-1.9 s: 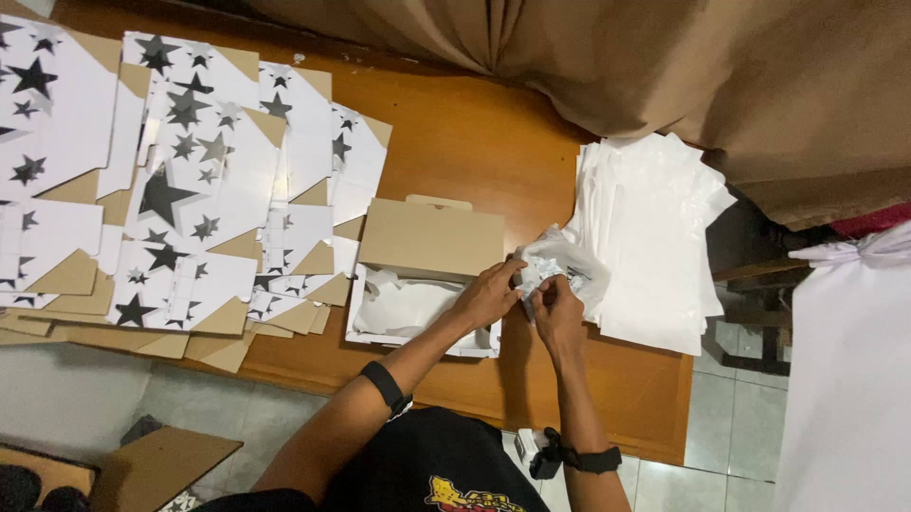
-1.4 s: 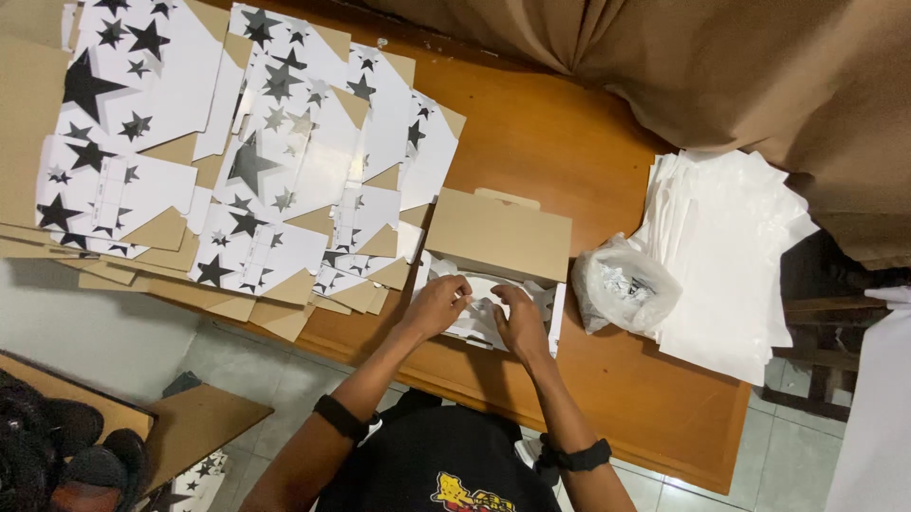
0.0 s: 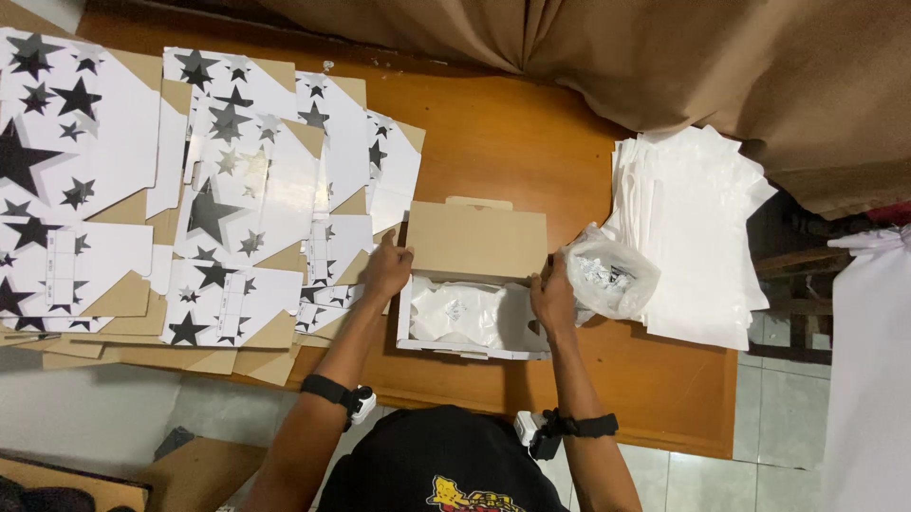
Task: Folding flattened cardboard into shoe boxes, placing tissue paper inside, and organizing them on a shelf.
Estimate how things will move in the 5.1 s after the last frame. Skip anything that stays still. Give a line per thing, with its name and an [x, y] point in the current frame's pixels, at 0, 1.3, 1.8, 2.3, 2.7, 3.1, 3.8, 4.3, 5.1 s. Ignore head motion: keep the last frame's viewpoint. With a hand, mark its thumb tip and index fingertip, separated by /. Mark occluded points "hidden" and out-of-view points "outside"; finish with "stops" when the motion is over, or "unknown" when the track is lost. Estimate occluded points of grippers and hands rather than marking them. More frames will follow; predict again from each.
star-patterned shoe box: [474, 284] [480, 306] [480, 297] [485, 298] [481, 297] [480, 297] [489, 293] [463, 290] outside
left hand: [408, 251]/[398, 241] [455, 355]/[459, 306] [449, 331]/[460, 308] [449, 332]/[461, 312] [452, 339]/[466, 321] [444, 332]/[467, 321] [470, 375]/[462, 336] [469, 392]/[423, 320] outside
right hand: [536, 274]/[556, 252] [483, 350]/[512, 304] [488, 338]/[489, 314] [497, 344]/[492, 317] [479, 342]/[474, 333] [486, 336]/[478, 322] [540, 324]/[562, 304] [518, 360]/[522, 313] outside

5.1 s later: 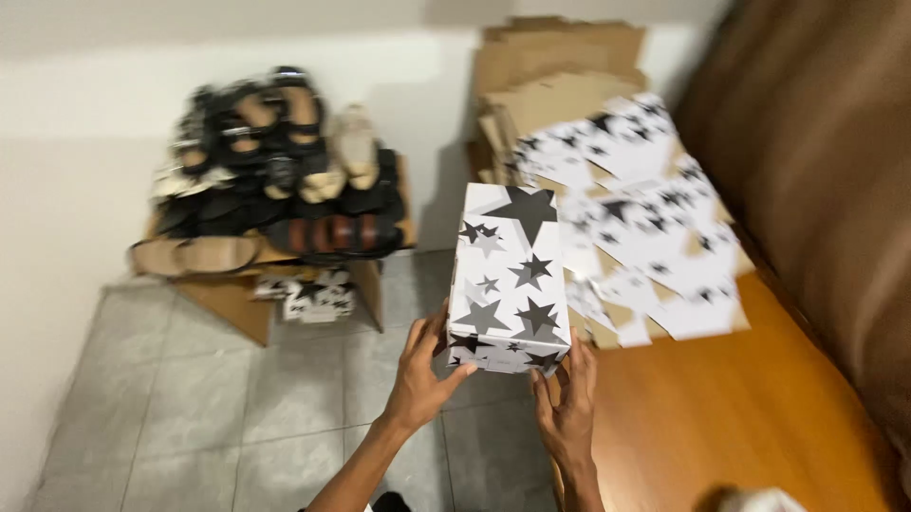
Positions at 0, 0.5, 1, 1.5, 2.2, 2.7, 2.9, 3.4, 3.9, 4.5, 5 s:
star-patterned shoe box: [510, 276] [31, 256] outside outside outside outside outside outside outside hidden hidden
left hand: [474, 367]/[446, 298] [63, 381]/outside outside outside outside outside outside outside outside outside [60, 257]/[93, 225]
right hand: [538, 370]/[575, 328] [158, 347]/[158, 285] outside outside outside outside outside outside outside outside [115, 274]/[149, 246]

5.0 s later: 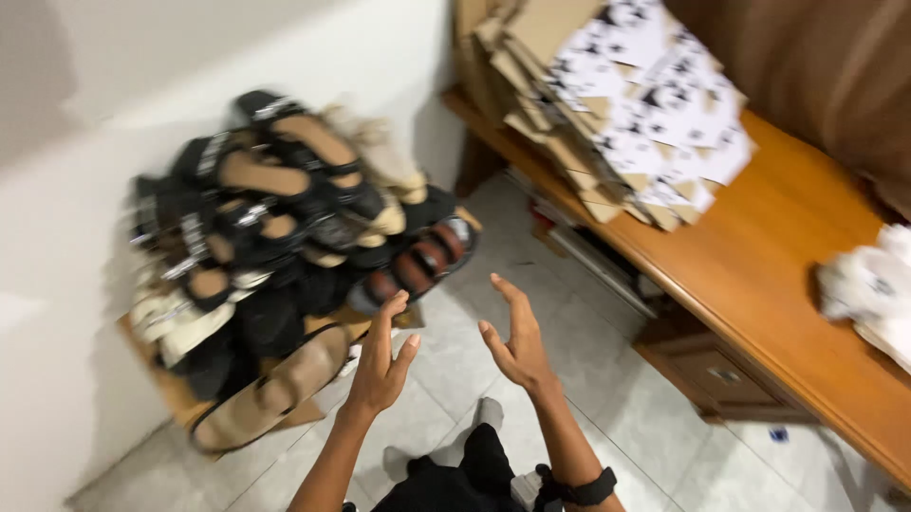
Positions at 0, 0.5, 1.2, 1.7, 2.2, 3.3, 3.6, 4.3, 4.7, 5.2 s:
star-patterned shoe box: [595, 50] [595, 50] [595, 50] [595, 50] outside [814, 1] [892, 15] outside outside outside
left hand: [414, 335]/[402, 294] [650, 279]/[635, 244] [704, 162]/[690, 148] [671, 107]/[658, 97] [657, 95]/[645, 86] [765, 98]/[764, 91] [806, 96]/[806, 94] [844, 161]/[846, 145] [815, 197]/[809, 181] [850, 258]/[828, 202]
right hand: [481, 322]/[495, 280] [692, 307]/[709, 280] [739, 183]/[748, 164] [698, 106]/[698, 92] [670, 88]/[668, 74] [790, 58]/[819, 32] [851, 132]/[869, 114] outside [884, 203]/[886, 201] [860, 202]/[899, 185]

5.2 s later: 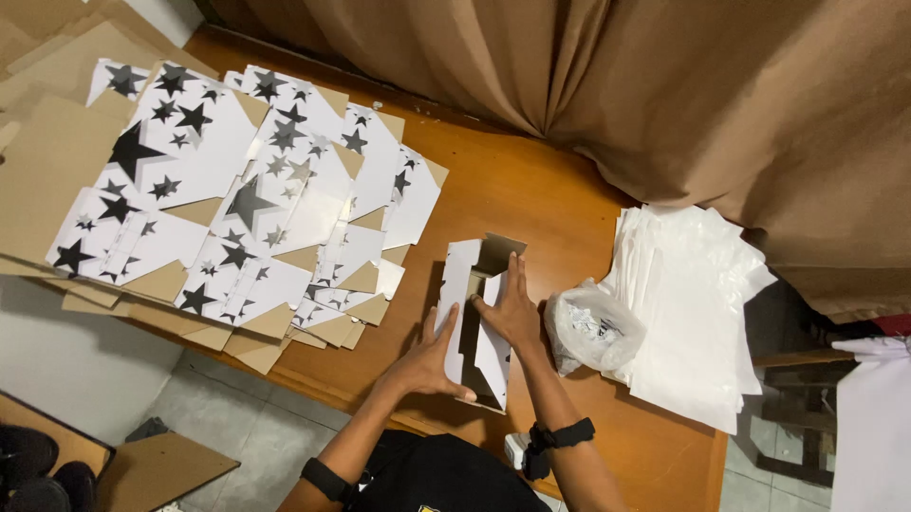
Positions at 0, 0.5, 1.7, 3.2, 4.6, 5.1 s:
star-patterned shoe box: [477, 324] [483, 320] [468, 311] [464, 309] [459, 323] [462, 315]
left hand: [470, 400]/[450, 303] [460, 400]/[459, 301] [476, 327]/[450, 279] [467, 328]/[446, 281] [458, 334]/[449, 289] [462, 324]/[444, 280]
right hand: [478, 299]/[519, 251] [485, 299]/[514, 256] [482, 320]/[507, 285] [477, 351]/[480, 334] [492, 300]/[468, 285] [498, 296]/[508, 274]

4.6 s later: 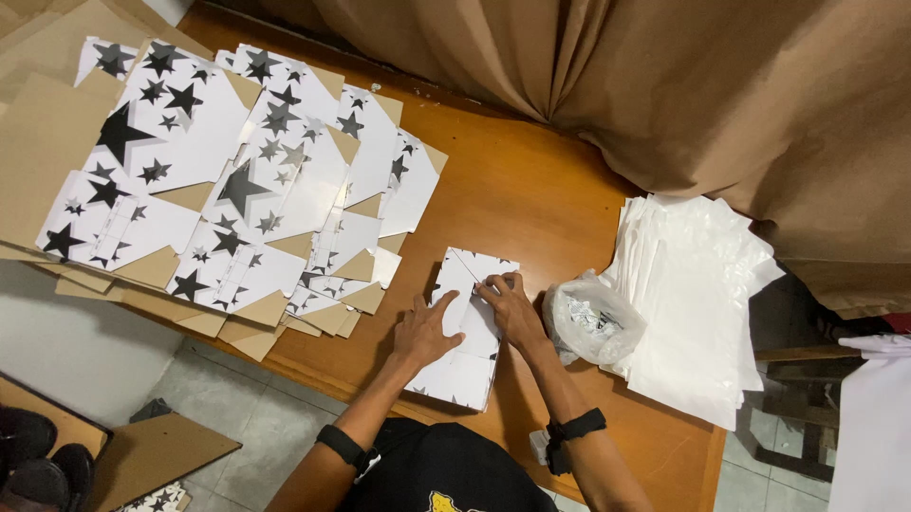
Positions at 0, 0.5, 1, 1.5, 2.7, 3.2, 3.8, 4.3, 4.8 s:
star-patterned shoe box: [464, 327] [467, 319] [468, 292] [487, 281] [479, 289] [460, 280] stops
white tissue paper sheet: [693, 313] [693, 313] [693, 313] [693, 313] [693, 313] [693, 313] [693, 313] [737, 264] [778, 299]
left hand: [462, 339]/[456, 292] [466, 329]/[450, 282] [470, 317]/[407, 280] [436, 273]/[406, 239] [415, 333]/[406, 300] [449, 343]/[446, 305] [594, 365]/[593, 335] [628, 347]/[623, 324] [625, 325]/[603, 319]
right hand: [499, 306]/[476, 289] [504, 303]/[516, 281] [512, 313]/[537, 301] [507, 335]/[546, 293] [513, 349]/[542, 321] [521, 370]/[557, 347] [612, 375]/[638, 361] [650, 357]/[646, 343] [658, 337]/[655, 335]

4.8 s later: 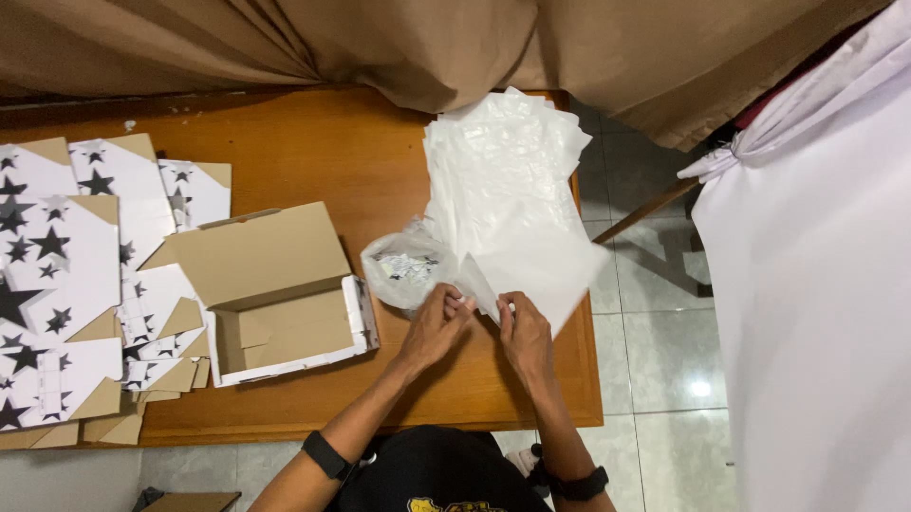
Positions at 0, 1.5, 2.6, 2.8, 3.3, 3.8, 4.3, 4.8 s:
white tissue paper sheet: [527, 256] [279, 384] [263, 389] [294, 372] [307, 373] [246, 375] [261, 349] [261, 349]
left hand: [469, 303]/[454, 300] [257, 356]/[245, 348] [289, 392]/[298, 356] [302, 385]/[311, 345] [314, 396]/[312, 338] [329, 358]/[330, 340] [389, 298]/[388, 276] [399, 290]/[400, 272]
right hand: [503, 303]/[505, 300] [415, 347]/[430, 338] [359, 371]/[340, 342] [368, 359]/[357, 328] [375, 364]/[360, 329] [348, 363]/[354, 341] [401, 300]/[400, 288] [416, 281]/[414, 273]

